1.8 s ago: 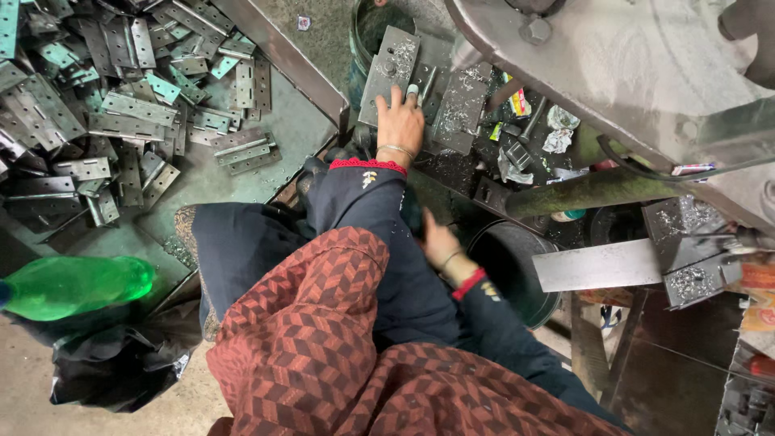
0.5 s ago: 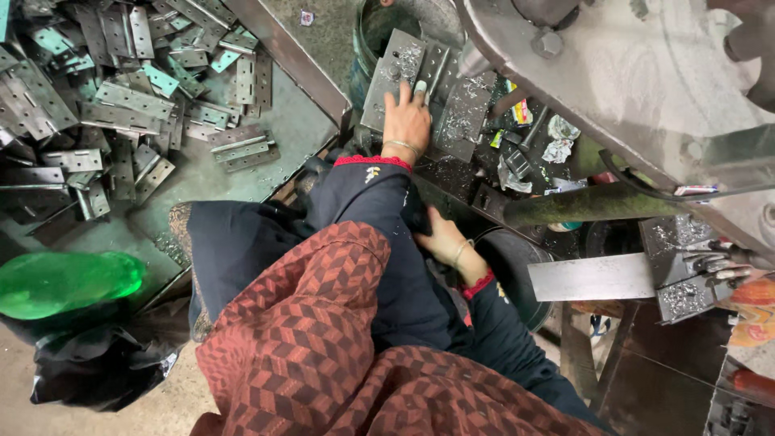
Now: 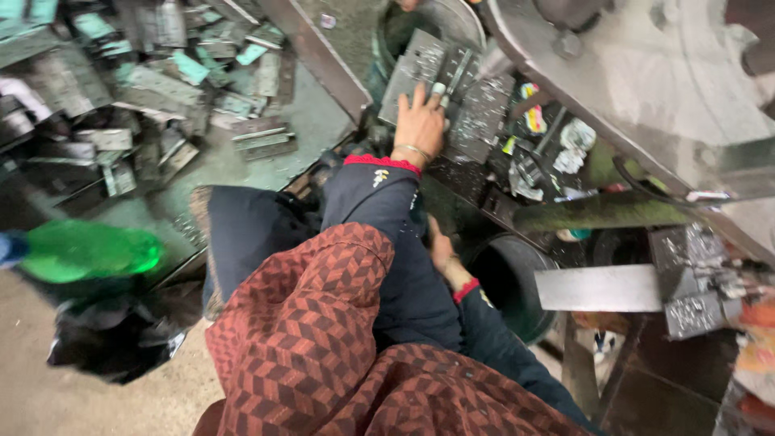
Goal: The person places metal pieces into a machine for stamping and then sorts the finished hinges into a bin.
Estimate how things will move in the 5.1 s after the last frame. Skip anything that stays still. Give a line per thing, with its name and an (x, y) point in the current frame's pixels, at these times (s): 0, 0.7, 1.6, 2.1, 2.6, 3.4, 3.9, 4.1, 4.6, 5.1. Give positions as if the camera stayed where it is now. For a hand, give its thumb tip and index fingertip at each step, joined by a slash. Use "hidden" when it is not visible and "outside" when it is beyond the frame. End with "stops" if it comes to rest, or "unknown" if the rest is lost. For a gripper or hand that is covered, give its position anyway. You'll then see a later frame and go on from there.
steel butt hinge: (455, 75) (438, 79) (438, 79) (438, 79) (438, 79) (438, 79) (438, 79) (438, 79) hidden hidden
steel butt hinge: (258, 132) (236, 151) (324, 118) (425, 121) (427, 94) (430, 72) (432, 67) (428, 82) stops
left hand: (443, 122)/(440, 102) (260, 139)/(257, 126) (325, 122)/(313, 77) (405, 122)/(418, 100) (413, 138)/(409, 130) (420, 129)/(414, 117) (417, 116)/(416, 105) (415, 117)/(414, 108) (419, 109)/(417, 100) (422, 118)/(418, 101)

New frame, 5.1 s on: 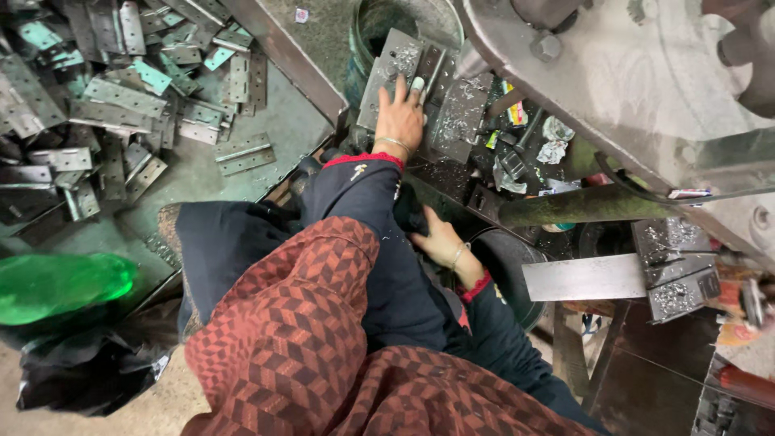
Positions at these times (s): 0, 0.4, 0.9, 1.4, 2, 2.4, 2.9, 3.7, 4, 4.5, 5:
steel butt hinge: (434, 75) (440, 75) (433, 113) (433, 126) (460, 147) (427, 129) (426, 115) (431, 97) (431, 93) (432, 80) (434, 81)
left hand: (422, 115)/(417, 97) (424, 111)/(421, 97) (418, 156)/(408, 147) (412, 148)/(409, 136) (423, 136)/(419, 122) (405, 129)/(404, 106) (415, 139)/(412, 127) (418, 122)/(416, 115) (417, 119)/(414, 109) (418, 110)/(416, 100) (421, 120)/(417, 107)
right hand: (415, 239)/(426, 209) (401, 244)/(414, 216) (415, 224)/(429, 195) (414, 224)/(428, 198) (458, 160)/(470, 145) (423, 162)/(426, 139) (416, 227)/(429, 193) (408, 247)/(420, 215) (407, 243)/(417, 212) (405, 242)/(417, 207) (410, 237)/(423, 203)

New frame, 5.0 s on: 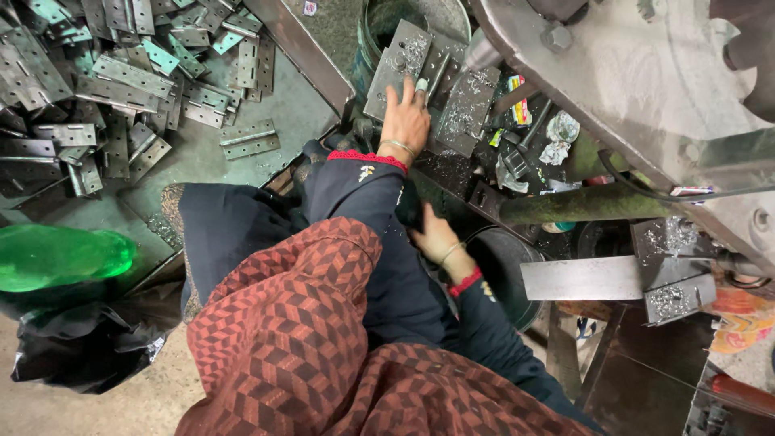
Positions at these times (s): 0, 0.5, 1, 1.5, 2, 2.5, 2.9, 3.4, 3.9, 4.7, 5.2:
steel butt hinge: (249, 139) (249, 139) (249, 139) (249, 139) (249, 139) (249, 139) (249, 139) (237, 153) (268, 156) (405, 109) (418, 122)
left hand: (424, 116)/(420, 103) (422, 117)/(416, 105) (423, 117)/(414, 105) (424, 118)/(411, 103) (428, 114)/(422, 103) (430, 110)/(425, 90) (381, 88)/(371, 70) (257, 134)/(257, 126) (259, 139)/(256, 134) (409, 120)/(407, 79) (406, 151)/(404, 143)
right hand: (409, 231)/(423, 199) (412, 224)/(426, 195) (405, 232)/(415, 197) (411, 222)/(426, 192) (409, 226)/(421, 193) (413, 230)/(414, 204) (417, 233)/(431, 200) (404, 248)/(416, 207) (406, 246)/(415, 209) (406, 242)/(417, 204) (404, 237)/(415, 197)

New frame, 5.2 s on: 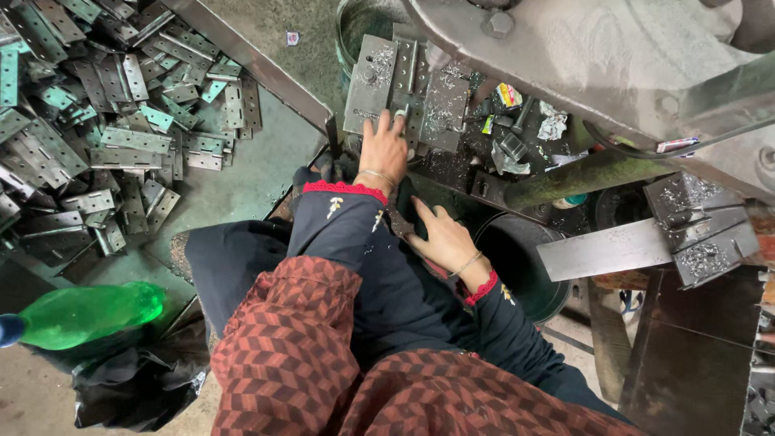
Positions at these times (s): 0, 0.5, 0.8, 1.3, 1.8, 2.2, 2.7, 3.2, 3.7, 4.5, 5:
steel butt hinge: (406, 121) (406, 102) (406, 93) (411, 83) (409, 85) (414, 76) (415, 68) (415, 82) (405, 123) (446, 140) (410, 130)
left hand: (399, 152)/(396, 144) (401, 121)/(397, 120) (400, 128)/(396, 122) (403, 119)/(400, 107) (403, 113)/(398, 111) (403, 111)/(400, 99) (411, 109)/(402, 92) (412, 126)/(406, 104) (399, 156)/(396, 143) (416, 137)/(412, 123) (395, 133)/(394, 109)
right hand: (409, 239)/(414, 196) (414, 246)/(425, 202) (408, 246)/(420, 212) (423, 245)/(421, 212) (418, 241)/(426, 205) (411, 238)/(420, 202) (411, 239)/(413, 207) (418, 230)/(429, 201) (412, 228)/(423, 197) (460, 157)/(473, 141) (413, 170)/(409, 142)

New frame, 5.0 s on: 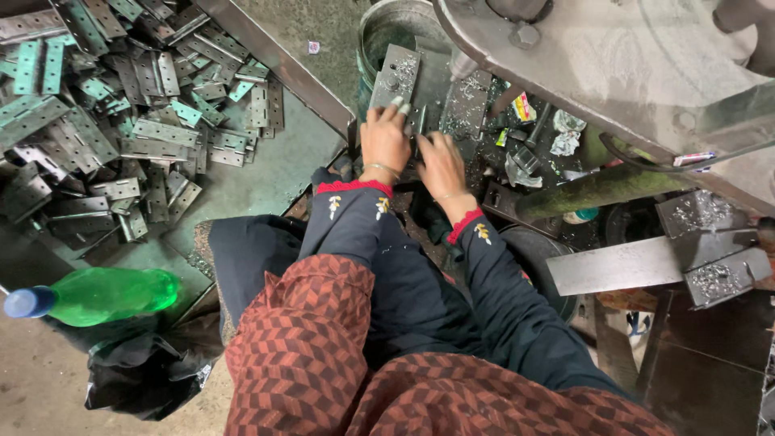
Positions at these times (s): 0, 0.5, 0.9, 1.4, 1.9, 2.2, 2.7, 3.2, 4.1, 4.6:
steel butt hinge: (420, 125) (420, 110) (415, 101) (417, 98) (420, 94) (420, 90) (421, 77) (418, 76) (413, 79) (413, 79)
steel butt hinge: (229, 148) (229, 148) (229, 148) (229, 148) (229, 148) (229, 148) (229, 148) (229, 148) (229, 148) (213, 152)
left hand: (406, 128)/(405, 104) (414, 139)/(411, 125) (412, 132)/(407, 125) (418, 130)/(410, 128) (419, 124)/(414, 124) (414, 119)/(411, 119) (410, 108)/(408, 109) (412, 119)/(409, 110) (353, 109)/(344, 94) (257, 149)/(232, 141)
right hand: (422, 165)/(419, 137) (425, 235)/(436, 200) (418, 240)/(430, 212) (431, 239)/(430, 212) (424, 232)/(433, 209) (423, 240)/(424, 216) (414, 244)/(425, 210) (422, 230)/(430, 198) (412, 247)/(420, 206) (410, 243)/(415, 209)

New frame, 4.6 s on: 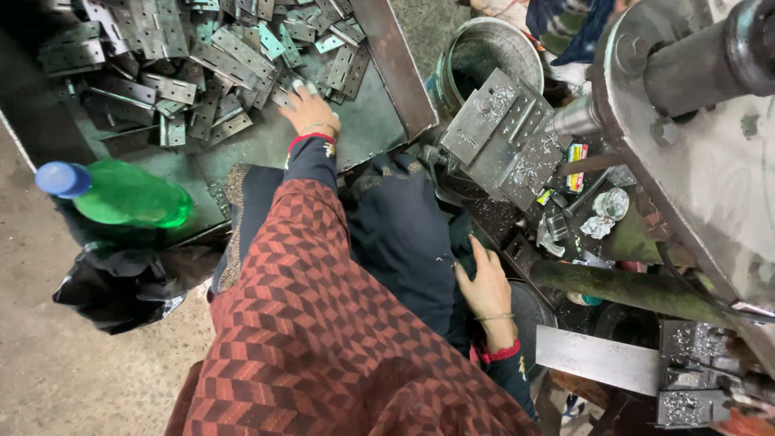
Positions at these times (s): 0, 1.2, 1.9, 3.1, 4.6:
steel butt hinge: (293, 97) (338, 132) (492, 152) (511, 136) (521, 116)
left hand: (334, 111)/(314, 93) (336, 122)/(328, 114) (479, 184)/(477, 178) (493, 161)/(489, 149) (499, 141)/(498, 126)
right hand: (455, 264)/(472, 235) (453, 267)/(468, 234) (454, 262)/(470, 231) (431, 266)/(460, 239) (440, 256)/(460, 231)

